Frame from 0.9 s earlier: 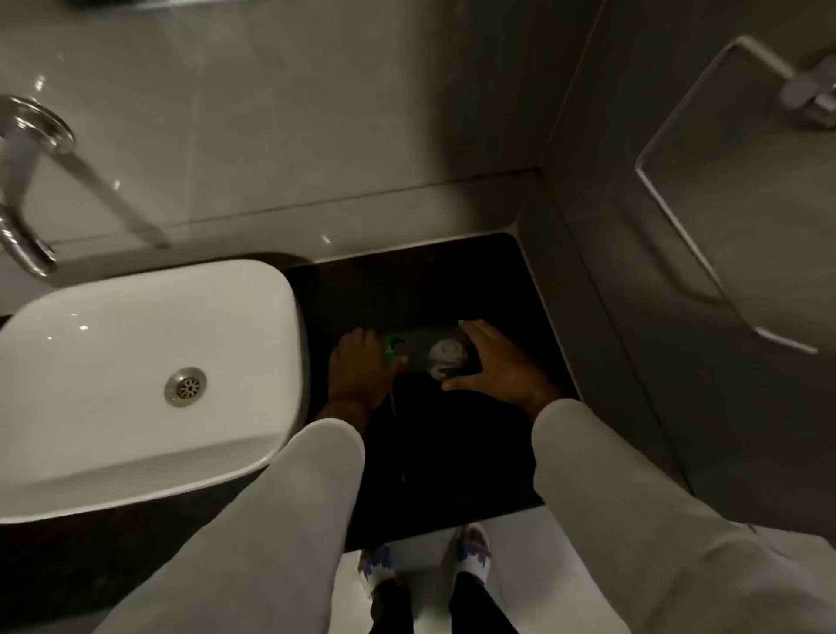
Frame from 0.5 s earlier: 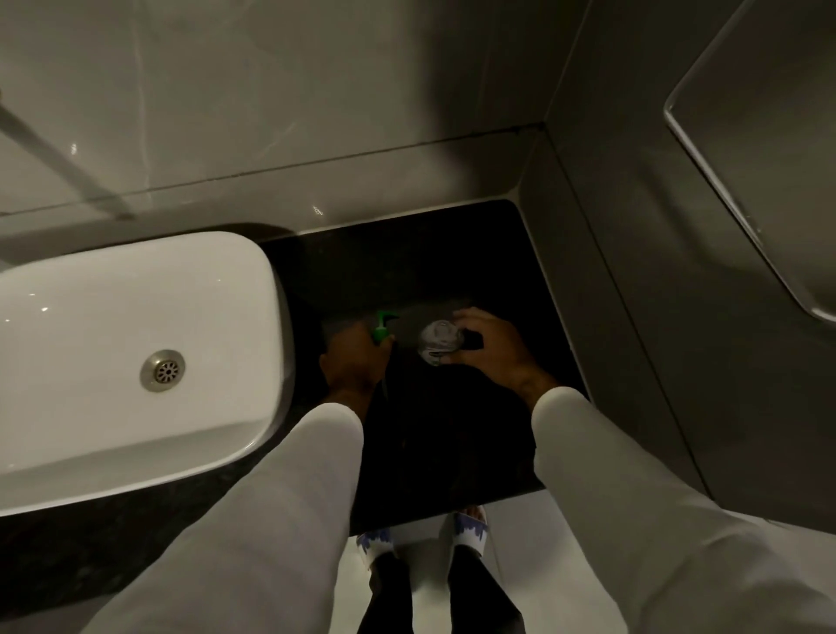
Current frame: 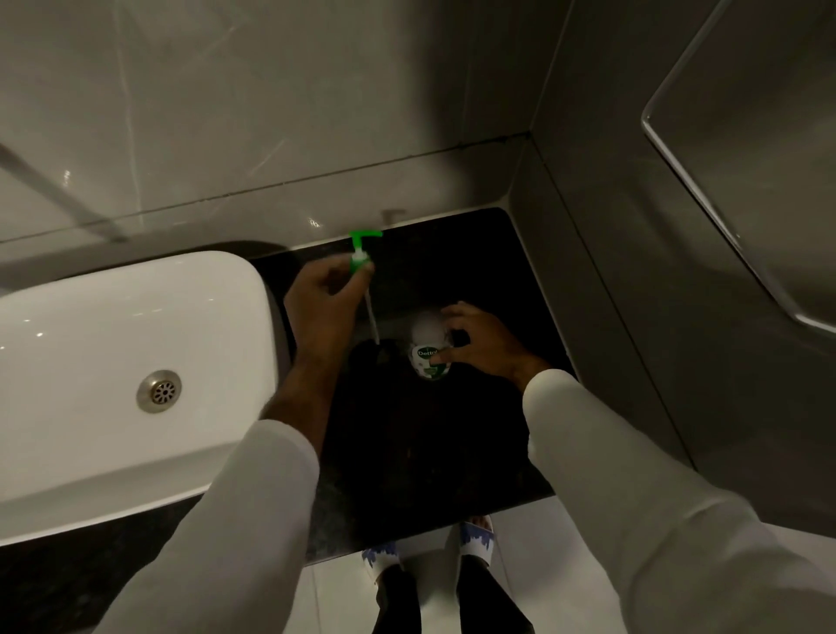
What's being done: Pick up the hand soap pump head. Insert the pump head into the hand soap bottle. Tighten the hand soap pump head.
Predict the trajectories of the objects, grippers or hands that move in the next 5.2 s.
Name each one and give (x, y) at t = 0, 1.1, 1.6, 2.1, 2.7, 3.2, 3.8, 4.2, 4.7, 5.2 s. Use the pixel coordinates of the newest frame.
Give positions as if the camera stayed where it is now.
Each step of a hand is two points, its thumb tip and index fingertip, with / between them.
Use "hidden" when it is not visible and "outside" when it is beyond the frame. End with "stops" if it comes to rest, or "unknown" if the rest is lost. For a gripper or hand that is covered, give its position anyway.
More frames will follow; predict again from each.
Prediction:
green soap pump head with tube: (361, 255) (426, 308) (430, 311) (421, 310) (424, 310) (415, 309) (409, 310) (417, 320) (416, 337) (423, 339)
left hand: (368, 266)/(358, 257) (421, 327)/(425, 302) (430, 337)/(408, 290) (431, 334)/(398, 294) (424, 330)/(407, 304) (425, 325)/(417, 312) (418, 326)/(416, 310) (422, 339)/(415, 315) (419, 318)/(414, 306) (425, 319)/(411, 323)
right hand: (437, 359)/(441, 334) (436, 359)/(442, 328) (436, 358)/(439, 326) (429, 358)/(434, 325) (429, 359)/(435, 329) (424, 358)/(428, 333) (422, 355)/(422, 327) (427, 359)/(428, 331) (422, 362)/(426, 334) (420, 358)/(424, 332)

